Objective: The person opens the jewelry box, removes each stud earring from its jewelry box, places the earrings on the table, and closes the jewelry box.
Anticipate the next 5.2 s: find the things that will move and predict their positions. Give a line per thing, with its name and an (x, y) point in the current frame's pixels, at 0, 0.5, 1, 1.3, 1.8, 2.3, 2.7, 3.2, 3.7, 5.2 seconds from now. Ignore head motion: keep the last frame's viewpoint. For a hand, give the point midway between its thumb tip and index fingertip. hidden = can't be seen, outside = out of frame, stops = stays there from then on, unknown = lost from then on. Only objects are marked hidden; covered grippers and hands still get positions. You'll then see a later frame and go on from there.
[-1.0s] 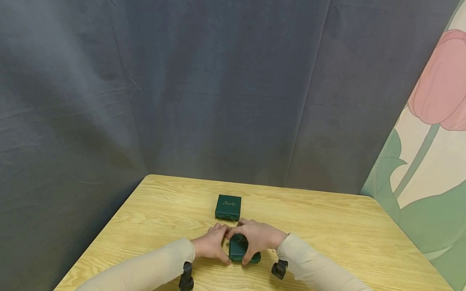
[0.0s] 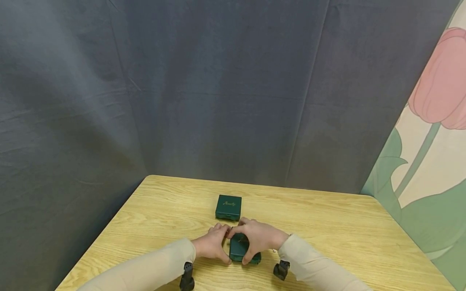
green jewelry box lid: (243, 244) (243, 244) (244, 243) (243, 242) (244, 242) (245, 241) (248, 229) (272, 198) (278, 216) (281, 215)
right hand: (240, 251) (240, 250) (240, 249) (240, 249) (240, 248) (241, 247) (245, 229) (270, 197) (276, 216) (252, 227)

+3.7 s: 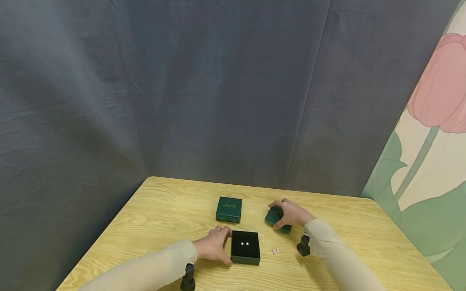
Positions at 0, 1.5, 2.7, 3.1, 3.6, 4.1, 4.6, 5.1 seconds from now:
pearl stud earring: (248, 244) (248, 244) (248, 244) (248, 244) (248, 241) (260, 224) (267, 235) (267, 240)
right hand: (276, 218) (253, 228) (251, 245) (253, 246) (252, 242) (264, 222) (272, 234) (273, 241)

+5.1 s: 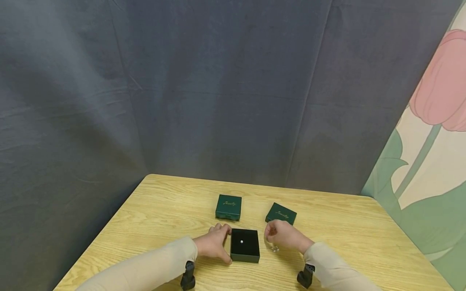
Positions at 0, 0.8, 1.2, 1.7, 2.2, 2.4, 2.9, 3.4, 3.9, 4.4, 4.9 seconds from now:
right hand: (272, 239) (272, 241) (271, 238) (261, 217) (245, 236) (245, 243) stops

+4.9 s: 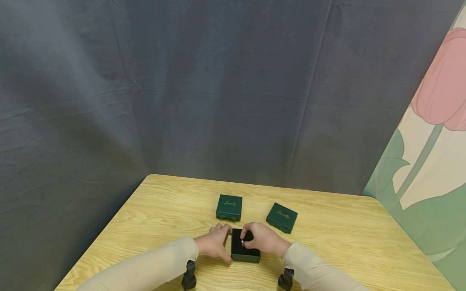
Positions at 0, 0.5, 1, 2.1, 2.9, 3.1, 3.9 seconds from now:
pearl stud earring: (242, 242) (243, 242) (244, 238) (266, 234) stops
right hand: (247, 243) (248, 245) (248, 240) (271, 234) (273, 237) (273, 238) (274, 215)

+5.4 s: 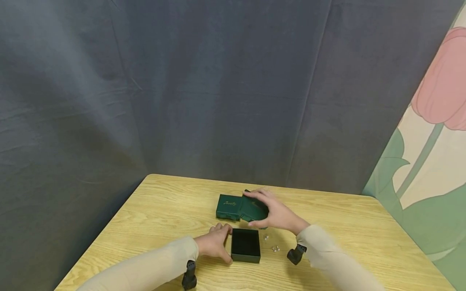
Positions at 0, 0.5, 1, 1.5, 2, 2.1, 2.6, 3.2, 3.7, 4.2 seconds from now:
green jewelry box lid: (254, 209) (244, 238) (244, 241) (244, 242) (244, 242) (244, 242) (245, 242) (256, 211) (265, 194) (264, 204)
green jewelry box base with black lining: (245, 246) (245, 246) (245, 246) (245, 246) (245, 246) (245, 246) (245, 263) (254, 228) (263, 208) (262, 216)
left hand: (238, 249) (239, 244) (238, 243) (239, 244) (238, 244) (239, 245) (239, 248) (249, 215) (258, 198) (261, 205)
right hand: (251, 209) (240, 238) (240, 241) (241, 245) unknown

